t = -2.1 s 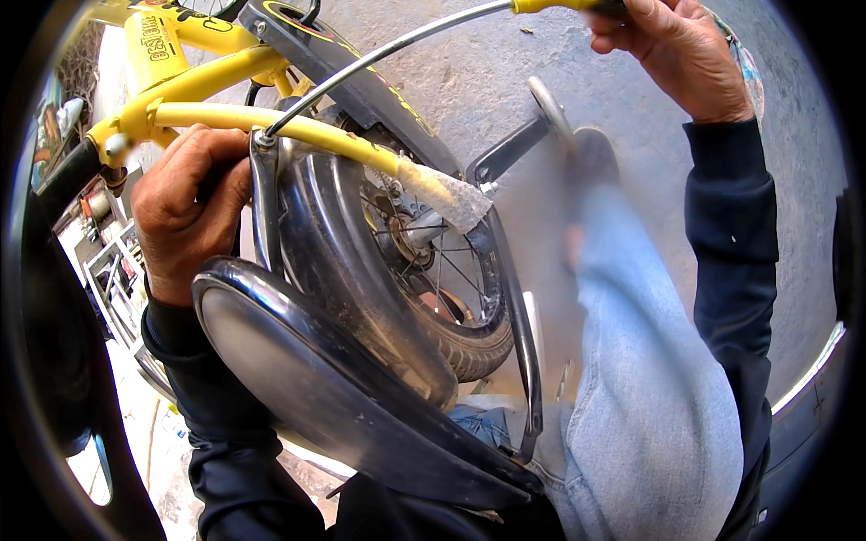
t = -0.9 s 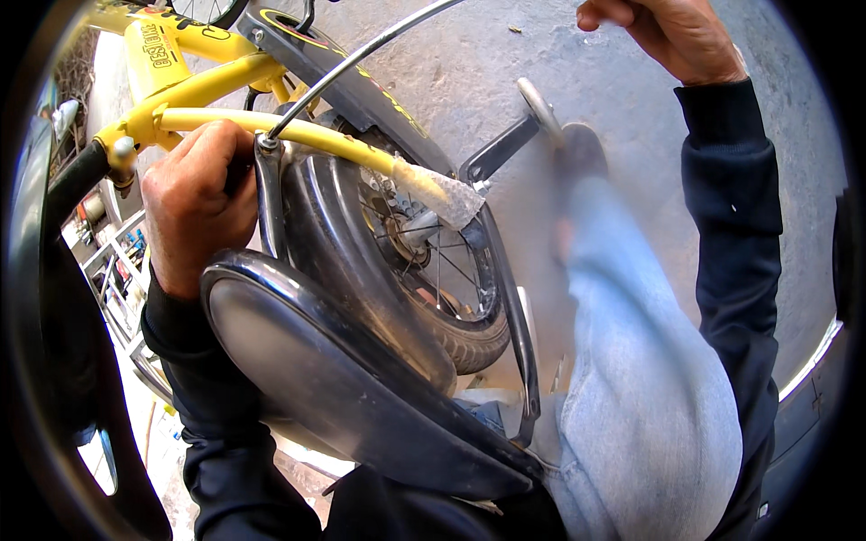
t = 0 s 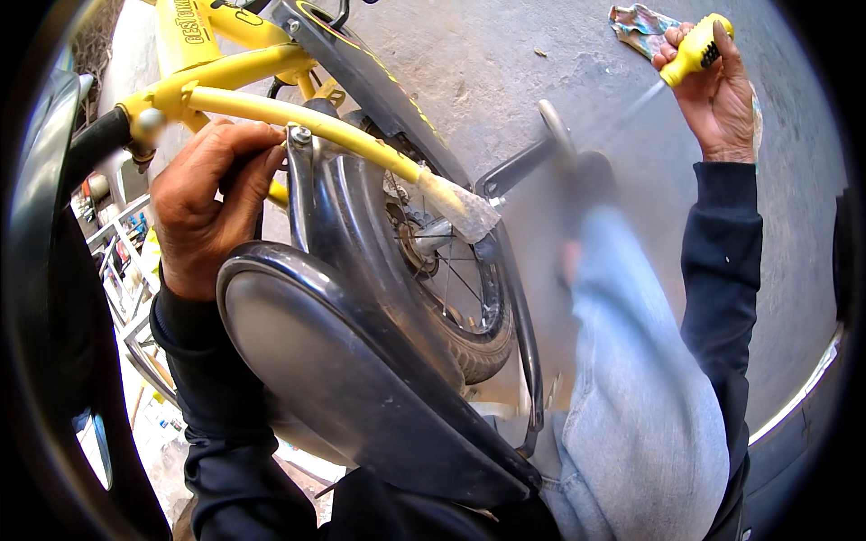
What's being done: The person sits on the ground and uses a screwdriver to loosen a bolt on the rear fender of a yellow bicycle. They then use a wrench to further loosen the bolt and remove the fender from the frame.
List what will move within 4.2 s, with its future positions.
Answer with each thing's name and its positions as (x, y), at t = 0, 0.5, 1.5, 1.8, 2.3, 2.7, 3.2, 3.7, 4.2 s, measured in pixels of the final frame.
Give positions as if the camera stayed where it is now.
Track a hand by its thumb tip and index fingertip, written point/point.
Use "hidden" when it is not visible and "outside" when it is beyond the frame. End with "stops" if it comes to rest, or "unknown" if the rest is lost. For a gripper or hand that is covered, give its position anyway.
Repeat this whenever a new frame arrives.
yellow-handled screwdriver: (675, 70) (671, 82) (639, 108) (641, 114) (641, 122) (642, 121) (643, 122) (672, 103) (638, 116)
left hand: (281, 157)/(277, 141) (287, 157)/(283, 148) (233, 132)/(254, 126) (186, 122)/(170, 106) (142, 144)/(156, 124) (152, 145)/(159, 122) (169, 138)/(166, 122) (174, 141)/(163, 122) (181, 135)/(164, 118)
right hand: (718, 29)/(688, 19) (686, 30)/(662, 35) (643, 43)/(620, 54) (644, 49)/(620, 60) (646, 56)/(620, 63) (647, 57)/(622, 66) (650, 58)/(627, 66) (706, 50)/(692, 58) (661, 56)/(650, 64)

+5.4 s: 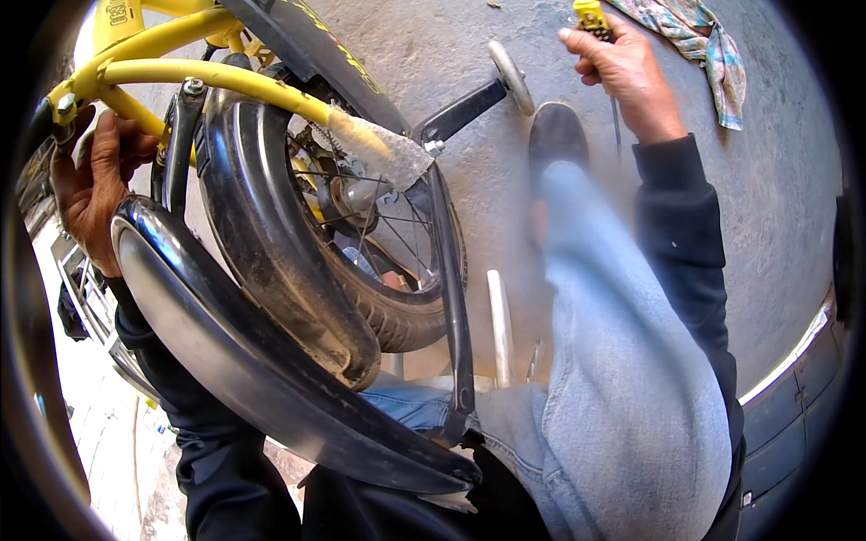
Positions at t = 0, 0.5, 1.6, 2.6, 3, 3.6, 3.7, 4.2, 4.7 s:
yellow-handled screwdriver: (594, 27) (574, 63) (573, 94) stops
left hand: (108, 118)/(94, 109) (108, 118)/(96, 112) (111, 118)/(99, 114) (110, 119)/(97, 109) (94, 123)/(103, 104) (216, 130)/(224, 130) (220, 131)/(228, 131) (235, 127)/(241, 126) (236, 130)/(242, 129)
right hand: (561, 32)/(568, 33) (557, 76)/(573, 61) (437, 150)/(435, 148) (443, 155)/(441, 150) (447, 153)/(445, 155) (473, 114)/(471, 120) stops

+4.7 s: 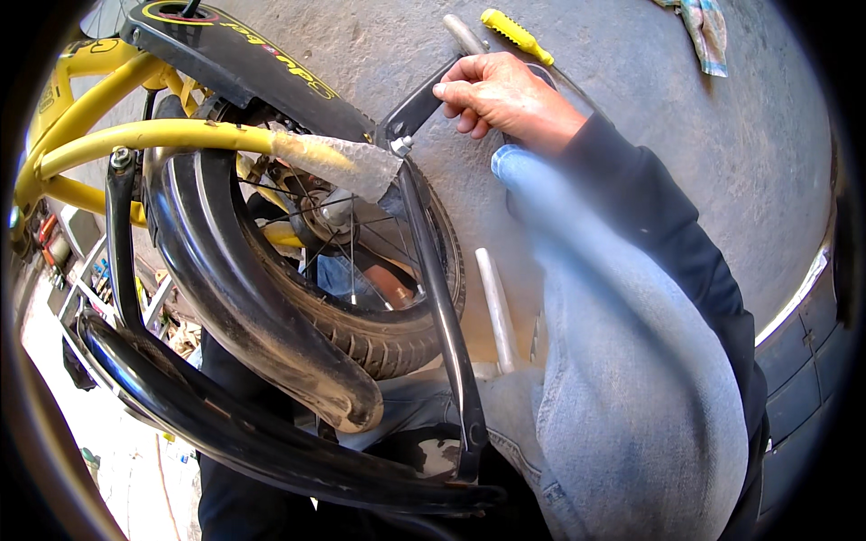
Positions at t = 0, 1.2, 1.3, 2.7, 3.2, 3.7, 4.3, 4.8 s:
flat multi-hole metal wrench: hidden hidden hidden hidden (121, 299) (78, 237) (85, 225) (420, 67)
left hand: (200, 151)/(206, 148) (207, 146)/(214, 143) (205, 149)/(212, 146) (174, 187)/(184, 180) (105, 320)/(112, 293) (49, 297)/(53, 235) (50, 282)/(45, 218) (42, 317)/(64, 224)
right hand: (442, 91)/(441, 100) (453, 95)/(452, 104) (451, 96)/(450, 106) (444, 55)/(445, 66) (443, 33)/(440, 45) (194, 66)/(240, 76) (106, 241)/(114, 200) (418, 88)/(415, 79)

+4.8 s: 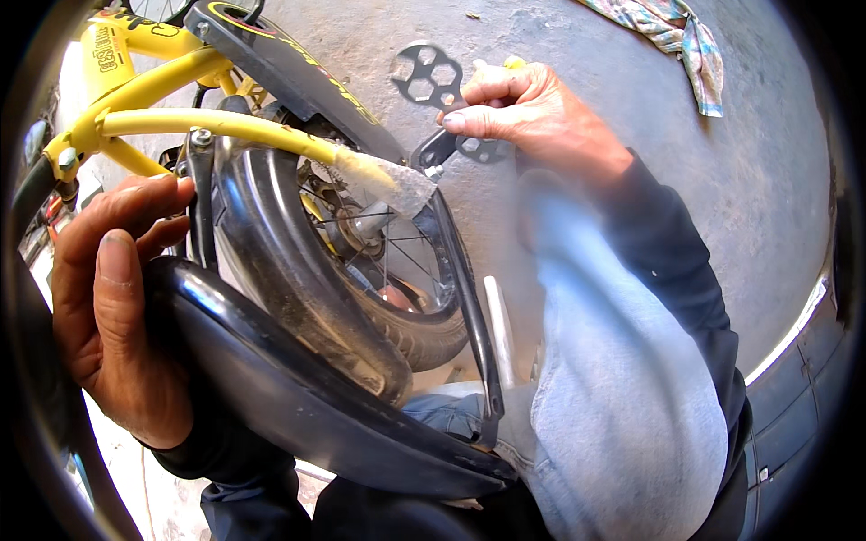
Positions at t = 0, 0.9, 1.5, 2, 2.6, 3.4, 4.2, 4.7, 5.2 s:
flat multi-hole metal wrench: (453, 105) (477, 131) (478, 143) (460, 171) (445, 191) (445, 192) (455, 179) (456, 178) (437, 187)
left hand: (92, 256)/(137, 177) (97, 252)/(145, 169) (108, 240)/(146, 167) (80, 243)/(136, 169) (91, 242)/(122, 168) (87, 253)/(111, 176) (81, 250)/(151, 181) (90, 225)/(146, 173) (115, 255)/(106, 196)
right hand: (452, 124)/(447, 115) (507, 96)/(480, 112) (504, 142)/(492, 137) (482, 178)/(474, 180) (454, 218)/(476, 222) (453, 220)/(463, 218) (475, 209)/(476, 210) (476, 212)/(470, 219) (473, 227)/(476, 205)

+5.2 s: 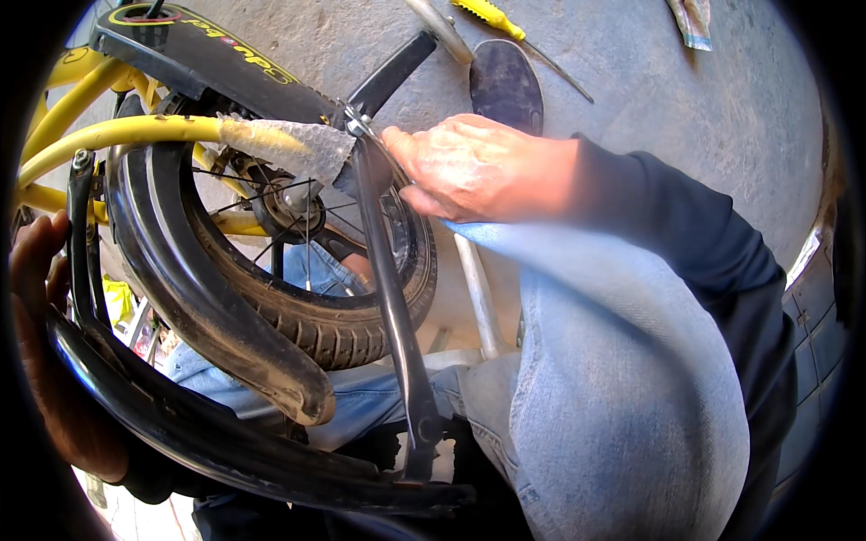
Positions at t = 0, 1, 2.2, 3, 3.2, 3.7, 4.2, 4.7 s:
flat multi-hole metal wrench: (376, 142) (385, 129) (444, 73) (429, 89) (437, 84) (451, 59) (448, 100) (453, 64)
right hand: (423, 184)/(425, 158) (432, 167)/(441, 157) (452, 73)/(424, 69) (435, 76)/(414, 91) (441, 62)/(423, 81) (451, 71)/(438, 63) (495, 127)/(437, 100) (466, 94)/(452, 72)

